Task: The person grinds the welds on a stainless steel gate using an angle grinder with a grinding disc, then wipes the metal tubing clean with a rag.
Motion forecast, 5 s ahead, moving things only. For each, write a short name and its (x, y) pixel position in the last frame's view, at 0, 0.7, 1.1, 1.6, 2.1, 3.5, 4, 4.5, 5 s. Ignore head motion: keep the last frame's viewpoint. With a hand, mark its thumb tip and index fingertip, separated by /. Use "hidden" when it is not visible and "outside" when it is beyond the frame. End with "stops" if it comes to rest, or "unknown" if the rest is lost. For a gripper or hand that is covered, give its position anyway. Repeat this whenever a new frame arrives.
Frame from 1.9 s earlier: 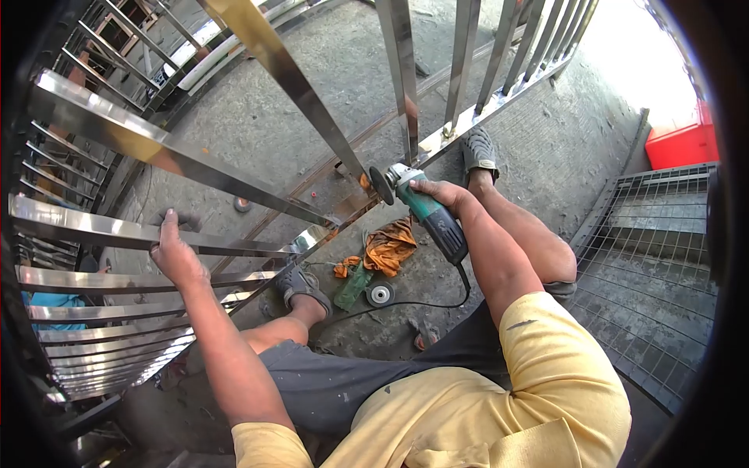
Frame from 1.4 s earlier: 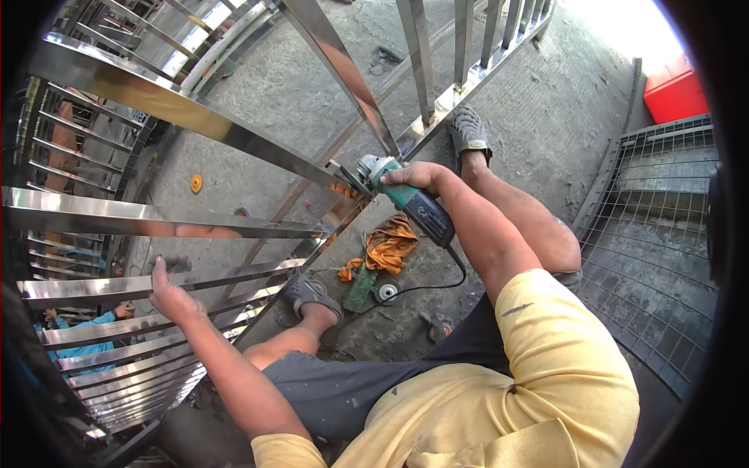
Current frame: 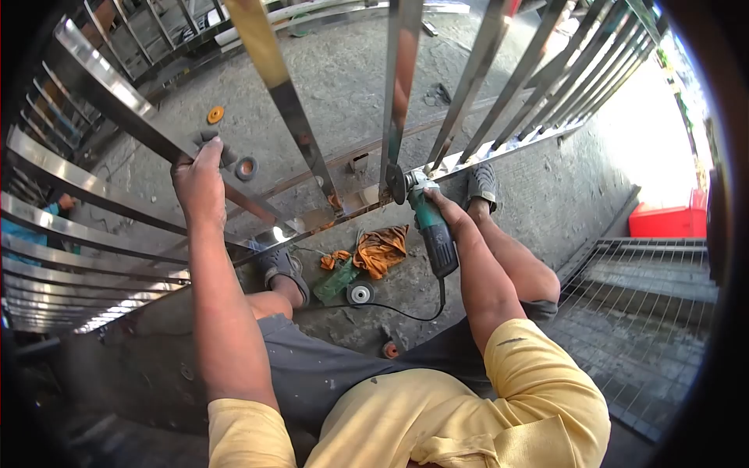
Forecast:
green and black angle grinder: (431, 222) (433, 215) (432, 219) (441, 223) (436, 220) (429, 218) (462, 224) (472, 203) (478, 197)
left hand: (217, 140)/(218, 134) (213, 137)/(220, 135) (215, 135)/(223, 140) (215, 133)/(222, 139) (213, 137)/(219, 142) (210, 137)/(218, 139) (211, 138)/(215, 134) (202, 135)/(208, 133) (193, 140)/(202, 140)
right hand: (425, 188)/(415, 206) (423, 186)/(418, 204) (425, 196)/(421, 208) (415, 199)/(452, 177) (410, 196)/(447, 175) (407, 194)/(445, 172) (464, 199)/(461, 204) (472, 170)/(462, 187) (474, 166)/(464, 179)

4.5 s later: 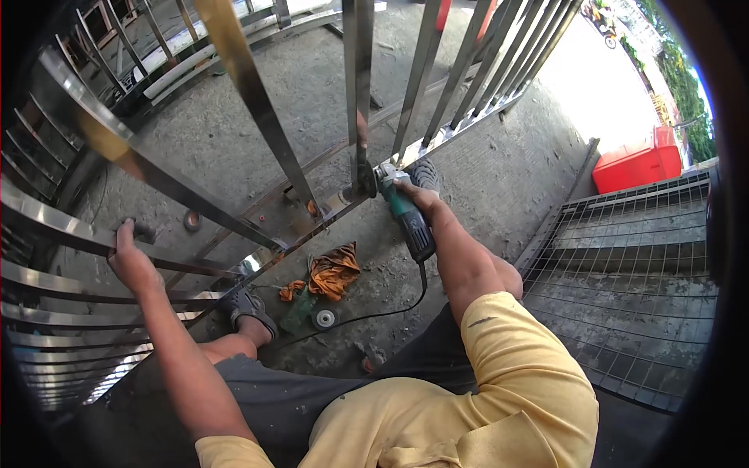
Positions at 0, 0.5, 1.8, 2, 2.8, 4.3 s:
green and black angle grinder: (404, 211) (409, 203) (401, 227) (395, 229) (372, 247) (372, 255)
left hand: (124, 221)/(131, 215) (120, 226)/(129, 221) (126, 222)/(136, 219) (128, 221)/(139, 223) (130, 220)/(139, 226) (133, 228)/(143, 239)
right hand: (396, 178)/(392, 196) (397, 173)/(392, 188) (400, 196)/(390, 212) (391, 199)/(394, 206) (341, 227)/(376, 197) (333, 240)/(372, 209)

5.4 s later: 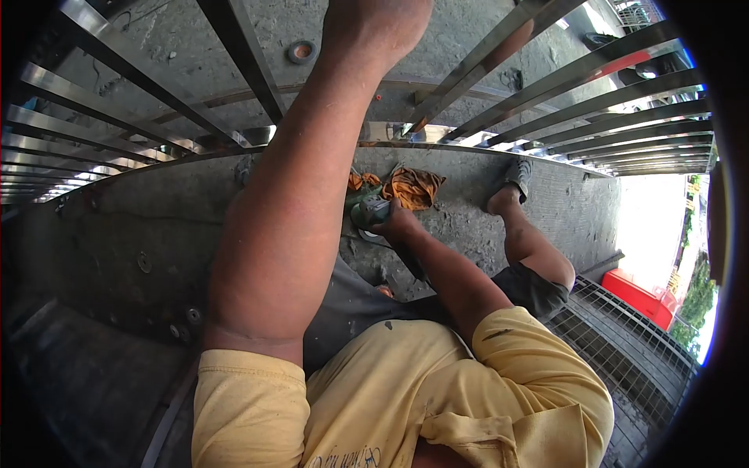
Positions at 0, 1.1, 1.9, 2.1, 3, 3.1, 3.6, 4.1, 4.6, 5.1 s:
green and black angle grinder: (393, 240) (485, 233) (427, 234) (434, 236) (452, 223) stops
orange rag: (411, 187) (411, 187) (411, 187) (411, 187) (411, 187) (411, 187) (399, 188) (457, 188) (526, 236) (559, 214)
left hand: outside outside/(391, 12) outside outside outside outside outside (413, 80)/(356, 64) (535, 197)/(525, 161) (547, 182)/(536, 160)
right hand: (372, 230)/(393, 205) (510, 228)/(488, 213) (426, 209)/(428, 204) (432, 216)/(445, 214) (443, 223)/(466, 230) (438, 223)/(459, 232) (402, 189)/(410, 176) (466, 181)/(474, 173) (521, 162)/(524, 144) (594, 110)/(572, 118)

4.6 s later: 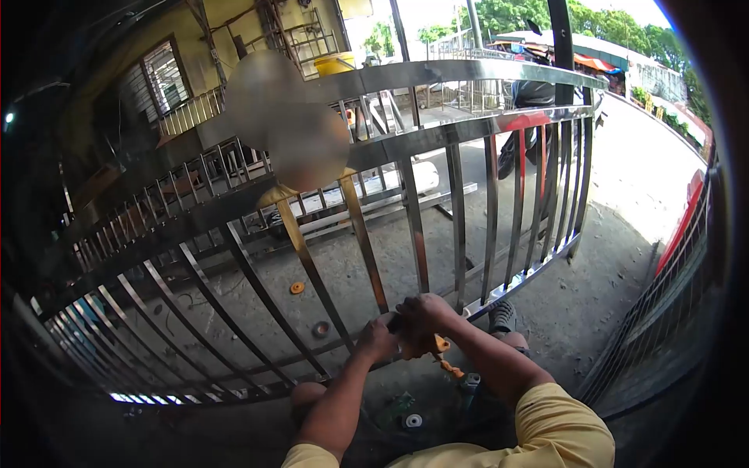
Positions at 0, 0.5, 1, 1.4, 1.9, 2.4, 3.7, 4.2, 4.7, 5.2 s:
orange rag: (424, 343) (435, 324) (427, 299) (429, 216) (429, 247) (437, 334) (428, 326) (431, 296) (430, 316) (428, 314)
left hand: (407, 325)/(401, 317) (413, 316)/(410, 313) (403, 275)/(407, 268) (415, 166)/(385, 162) (414, 214)/(397, 222) (427, 334)/(421, 330) (422, 335)/(416, 328) (431, 289)/(415, 295) (436, 316)/(418, 322) (429, 338)/(417, 339)
right hand: (402, 319)/(405, 311) (426, 267)/(424, 280) (437, 289)/(437, 279) (466, 265)/(468, 263) (480, 273)/(485, 266) (444, 333)/(443, 328) (450, 350)/(448, 346) (445, 349)/(445, 344) (454, 349)/(452, 342) (453, 321)/(452, 312)

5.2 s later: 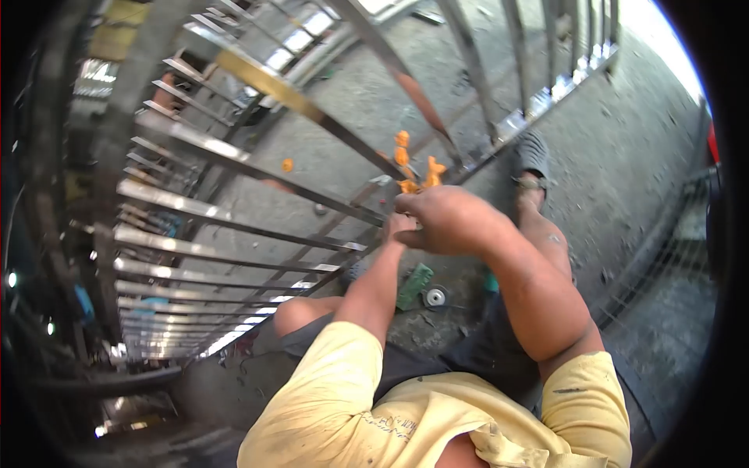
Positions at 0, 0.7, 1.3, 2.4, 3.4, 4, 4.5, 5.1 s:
orange rag: (415, 175) (226, 146) (397, 232) (394, 211) (399, 210) (401, 215) (402, 218) (398, 232)
left hand: (420, 213)/(409, 212) (177, 130)/(183, 127) (382, 226)/(374, 216) (390, 216)/(376, 227) (386, 237)/(376, 226) (379, 239)/(374, 226) (371, 249)/(368, 235) (381, 246)/(376, 231)
right hand: (406, 238)/(409, 214) (377, 246)/(387, 220) (395, 233)/(400, 210) (408, 225)/(412, 196) (391, 222)/(397, 198) (391, 231)/(397, 208) (397, 230)/(403, 209) (390, 216)/(400, 190)

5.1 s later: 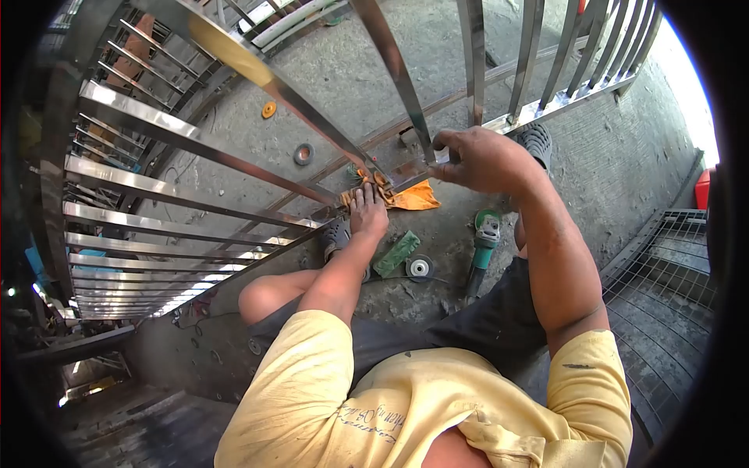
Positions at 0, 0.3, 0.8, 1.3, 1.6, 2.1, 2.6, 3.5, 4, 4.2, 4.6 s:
orange rag: (398, 194) (388, 203) (387, 199) (396, 247) (436, 293) (430, 261) (470, 171) (450, 167) (448, 170) (473, 158) (449, 176)
left hand: (378, 207)/(372, 190) (379, 209)/(368, 195) (370, 193)/(356, 181) (431, 267)/(434, 262) (385, 291)/(393, 273) (334, 218)/(321, 199) (165, 145)/(141, 142) (202, 110)/(142, 136) (204, 112)/(143, 134) (211, 117)/(150, 133) (213, 118)/(154, 132)
right hand: (437, 171)/(445, 146) (432, 184)/(441, 158) (431, 176)/(441, 151) (420, 199)/(426, 182) (423, 274)/(401, 257) (432, 247)/(430, 250) (463, 164)/(466, 152) (441, 175)/(444, 172) (448, 184)/(444, 166) (459, 160)/(459, 153) (444, 181)/(446, 160)

